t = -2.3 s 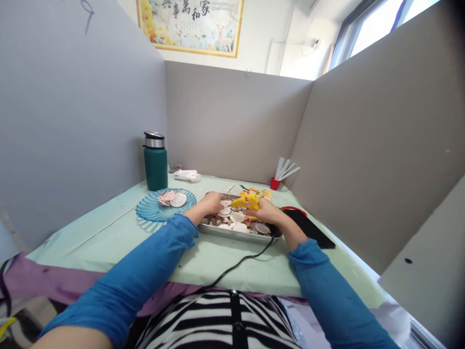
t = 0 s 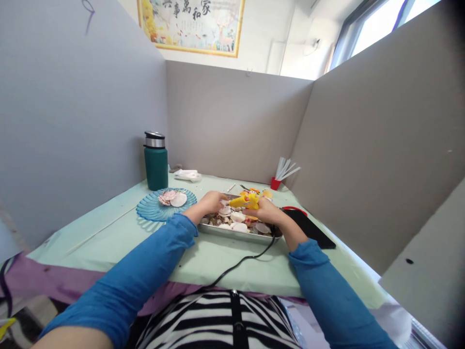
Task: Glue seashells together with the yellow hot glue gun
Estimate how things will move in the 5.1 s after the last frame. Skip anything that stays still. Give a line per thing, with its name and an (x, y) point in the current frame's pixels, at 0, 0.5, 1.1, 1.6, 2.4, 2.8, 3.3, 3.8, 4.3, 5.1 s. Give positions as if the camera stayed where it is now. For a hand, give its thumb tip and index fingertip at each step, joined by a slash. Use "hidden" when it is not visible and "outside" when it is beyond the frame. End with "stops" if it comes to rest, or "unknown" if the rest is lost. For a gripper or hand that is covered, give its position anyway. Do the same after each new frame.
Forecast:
left hand: (222, 205)/(228, 200) (223, 206)/(229, 201) (223, 206)/(228, 201) (222, 207)/(228, 202) (223, 206)/(229, 202) (223, 205)/(227, 203) (227, 205)/(226, 208) stops

